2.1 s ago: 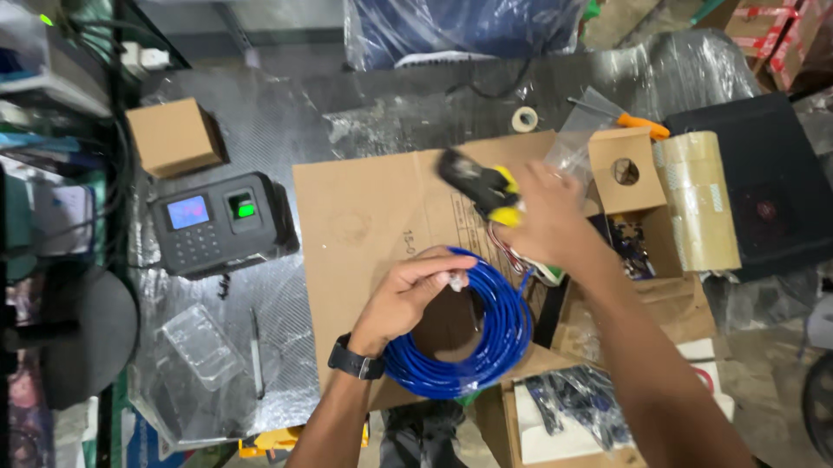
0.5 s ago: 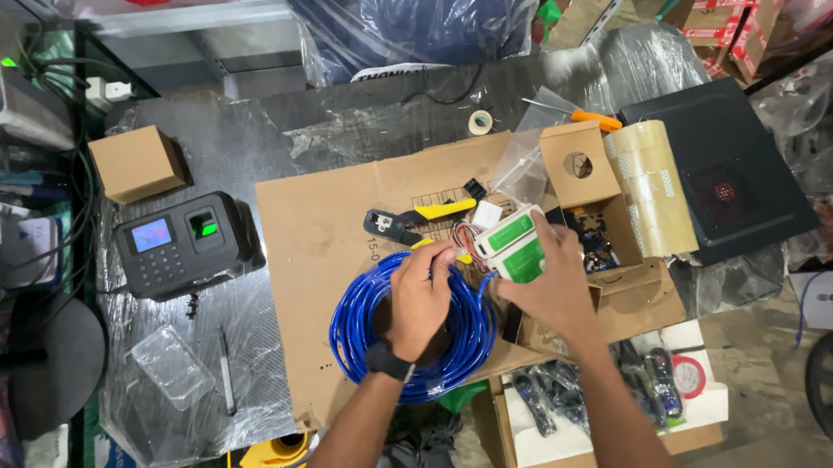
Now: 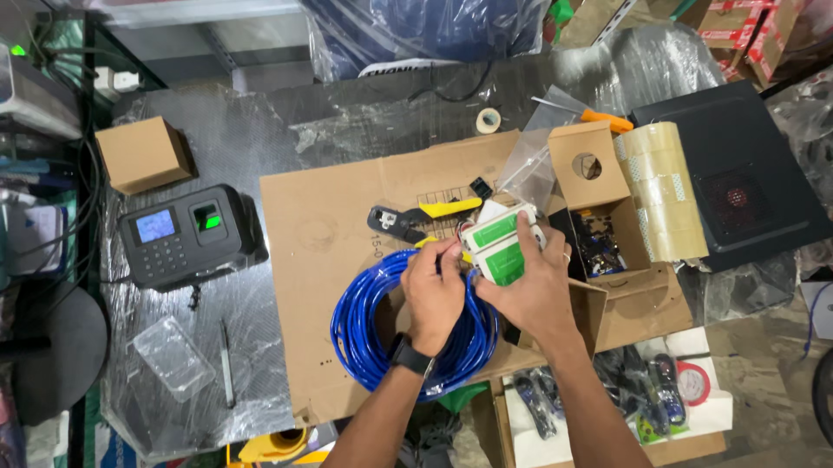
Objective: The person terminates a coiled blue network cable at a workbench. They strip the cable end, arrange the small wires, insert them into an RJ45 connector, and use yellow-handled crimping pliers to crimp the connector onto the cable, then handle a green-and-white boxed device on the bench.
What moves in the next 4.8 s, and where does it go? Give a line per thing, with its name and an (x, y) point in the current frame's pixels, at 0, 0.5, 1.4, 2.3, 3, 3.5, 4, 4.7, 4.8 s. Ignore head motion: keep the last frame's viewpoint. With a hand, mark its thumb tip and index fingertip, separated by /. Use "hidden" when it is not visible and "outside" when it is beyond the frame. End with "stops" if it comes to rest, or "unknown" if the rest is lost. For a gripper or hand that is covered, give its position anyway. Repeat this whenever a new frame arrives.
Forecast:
green-and-white cable tester: (502, 244) (507, 247) (536, 248) (526, 252) stops
left hand: (454, 247)/(453, 243) (455, 252)/(461, 218) (472, 273)/(466, 217) stops
right hand: (481, 282)/(526, 215) (498, 283)/(526, 217) (521, 246)/(528, 196) (527, 248)/(530, 201) stops

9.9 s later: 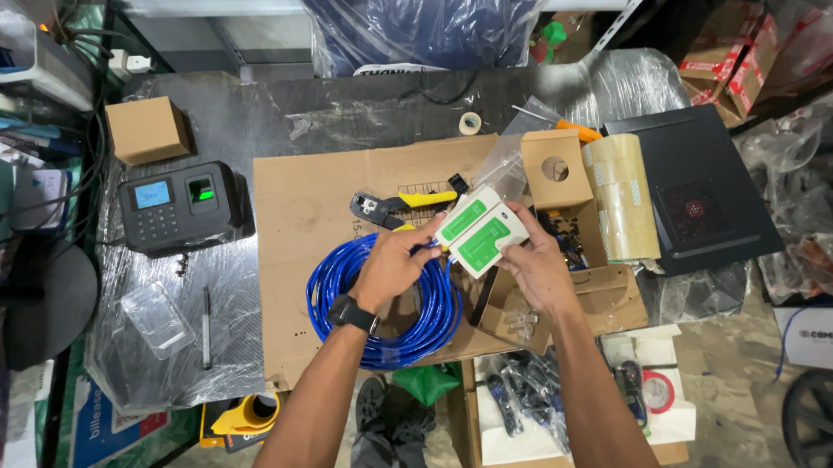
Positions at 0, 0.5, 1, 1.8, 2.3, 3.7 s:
left hand: (438, 253)/(443, 213) (451, 264)/(449, 204) (454, 267)/(451, 208) stops

